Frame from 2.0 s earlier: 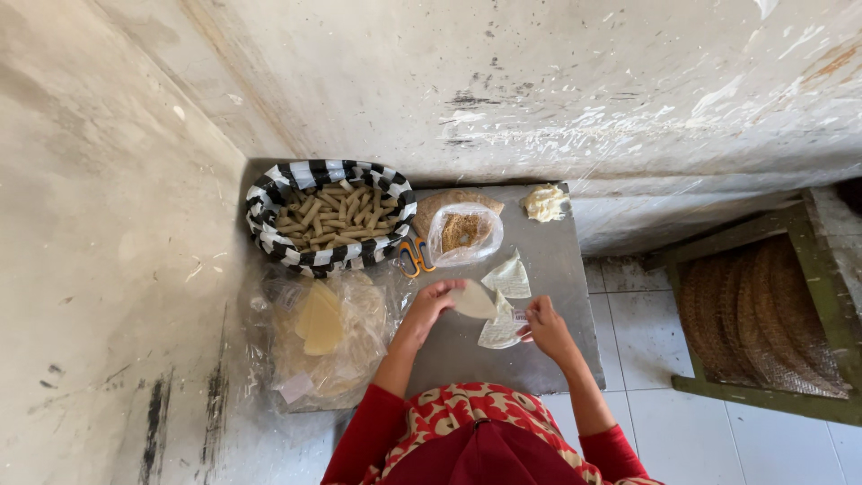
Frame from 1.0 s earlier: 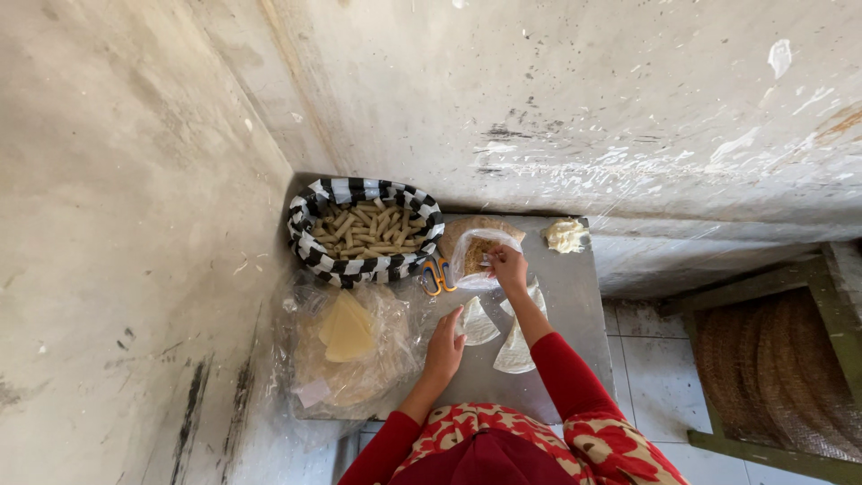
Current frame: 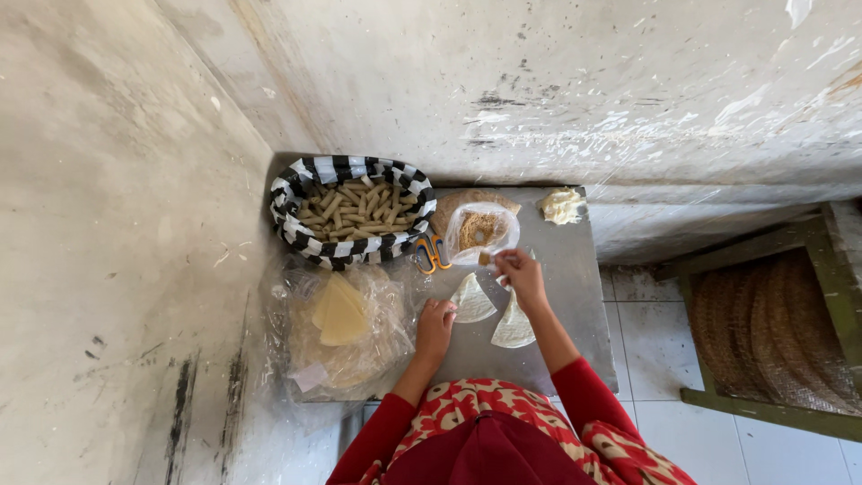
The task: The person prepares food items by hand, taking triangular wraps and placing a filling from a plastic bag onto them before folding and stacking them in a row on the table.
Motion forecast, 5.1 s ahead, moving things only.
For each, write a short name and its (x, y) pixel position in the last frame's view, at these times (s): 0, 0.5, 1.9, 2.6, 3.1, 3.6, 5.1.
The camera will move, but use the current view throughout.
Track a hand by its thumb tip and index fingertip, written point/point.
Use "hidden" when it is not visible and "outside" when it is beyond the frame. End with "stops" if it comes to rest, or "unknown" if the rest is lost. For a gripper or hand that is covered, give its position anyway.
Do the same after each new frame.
small white paper scoop: (490, 260) hidden (497, 277) stops
right hand: (499, 261)/(498, 256) (480, 309)/(475, 301) (489, 297)/(502, 292) (475, 321)/(476, 305) (472, 311)/(473, 306) stops

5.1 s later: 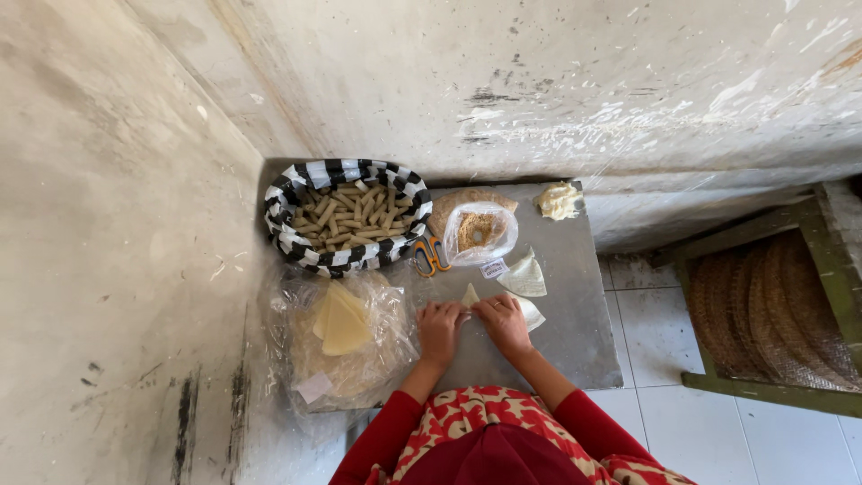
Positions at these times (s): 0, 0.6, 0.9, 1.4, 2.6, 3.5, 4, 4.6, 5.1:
triangular pastry wrapper: (529, 314) (529, 314) (529, 314) (529, 314) (504, 271) (483, 315) (482, 312) (475, 311) (475, 311)
small white paper scoop: (493, 268) (493, 268) (493, 268) (493, 268) hidden (493, 272) (487, 260) (477, 249) (469, 240)
left hand: (466, 315)/(463, 308) (468, 326)/(457, 304) (449, 308)/(434, 288) (471, 322)/(458, 315) (483, 271)/(475, 259) (459, 321)/(455, 307) stops
right hand: (478, 312)/(476, 308) (494, 341)/(479, 321) (483, 305)/(472, 276) (471, 296)/(470, 285) (503, 276)/(521, 252) (493, 278)/(495, 264) (485, 261)/(491, 258) (484, 234)/(487, 231) (473, 236)/(472, 234)

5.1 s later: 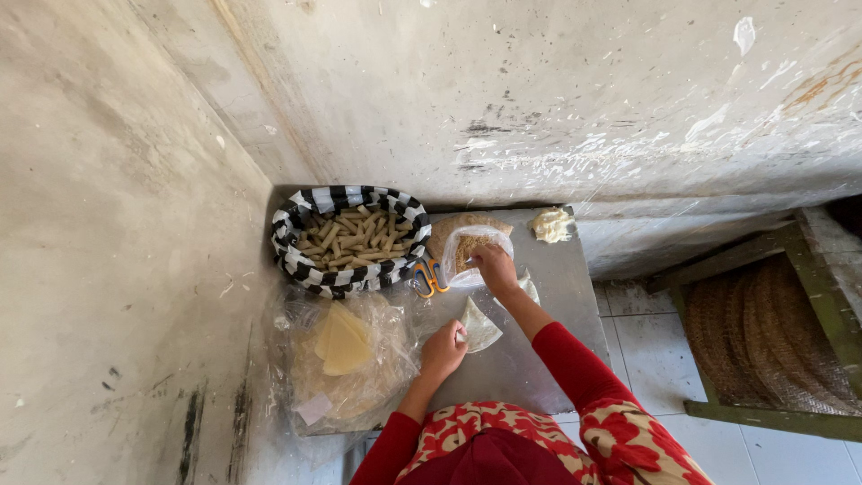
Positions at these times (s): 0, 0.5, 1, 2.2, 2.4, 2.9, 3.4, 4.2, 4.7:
small white paper scoop: (471, 261) (481, 254) (490, 260) (506, 330) (522, 324) stops
left hand: (461, 343)/(461, 332) (461, 342)/(461, 331) (462, 341)/(461, 328) (463, 347)/(458, 327) (472, 352)/(464, 328) (471, 351)/(471, 342) (467, 328)/(466, 326) stops
right hand: (475, 258)/(475, 255) (488, 256)/(488, 247) (493, 261)/(494, 255) (519, 326)/(513, 318) (523, 333)/(522, 321) (492, 333)/(495, 327) (478, 331)/(481, 316) (484, 328)/(487, 323) (484, 331)/(481, 324)

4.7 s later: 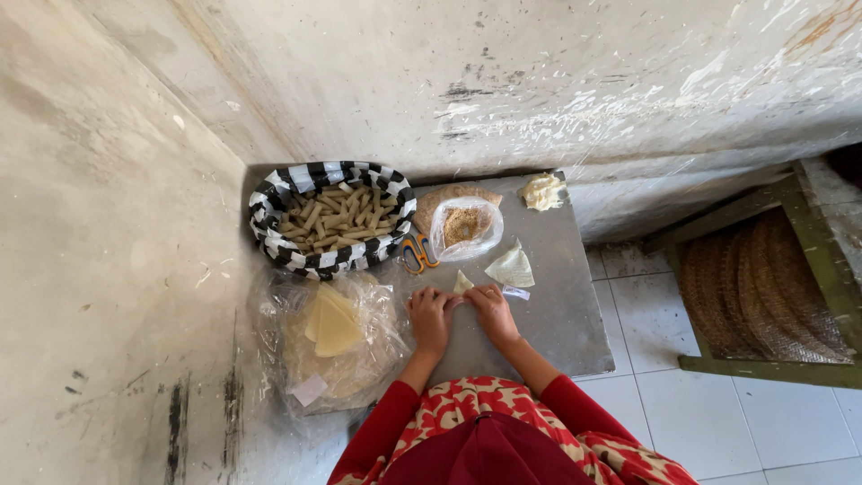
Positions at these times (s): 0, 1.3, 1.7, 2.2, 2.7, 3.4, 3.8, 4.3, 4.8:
triangular pastry wrapper: (462, 288) (454, 279) (446, 235) (297, 182) hidden hidden hidden hidden hidden
triangular pastry wrapper: (512, 267) (503, 261) (509, 256) (541, 232) (471, 298) (475, 303) stops
small white paper scoop: (516, 292) (516, 292) (516, 292) (516, 292) (516, 292) (494, 255) (464, 224) (467, 223) (480, 257)
left hand: (457, 301)/(452, 298) (455, 287)/(452, 274) (445, 245)/(442, 234) (301, 186)/(293, 179) (427, 250)/(420, 236) (461, 314)/(452, 306) (464, 312)/(449, 300) stops
right hand: (470, 301)/(467, 295) (498, 282)/(500, 276) (508, 265)/(509, 263) (555, 216)/(557, 214) (472, 324)/(469, 314) (501, 253)/(497, 247) (470, 216)/(467, 213) (470, 215)/(469, 210) (488, 255)/(486, 253)

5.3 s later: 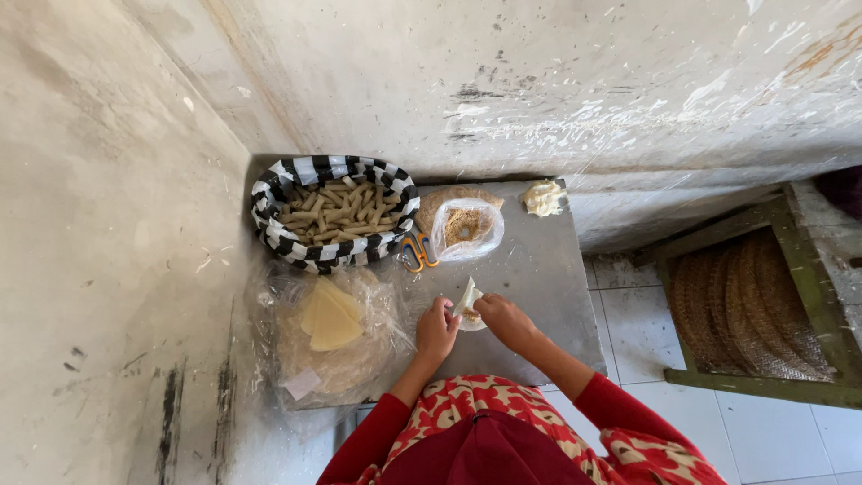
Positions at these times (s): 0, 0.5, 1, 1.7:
small white paper scoop: (470, 313) (515, 287) (531, 289) (531, 289)
left hand: (459, 317)/(449, 305) (462, 324)/(457, 304) (458, 319)/(452, 306) (474, 329)/(464, 309)
right hand: (486, 315)/(479, 308) (518, 297)/(515, 286) (489, 319)/(500, 312) (484, 321)/(486, 303)

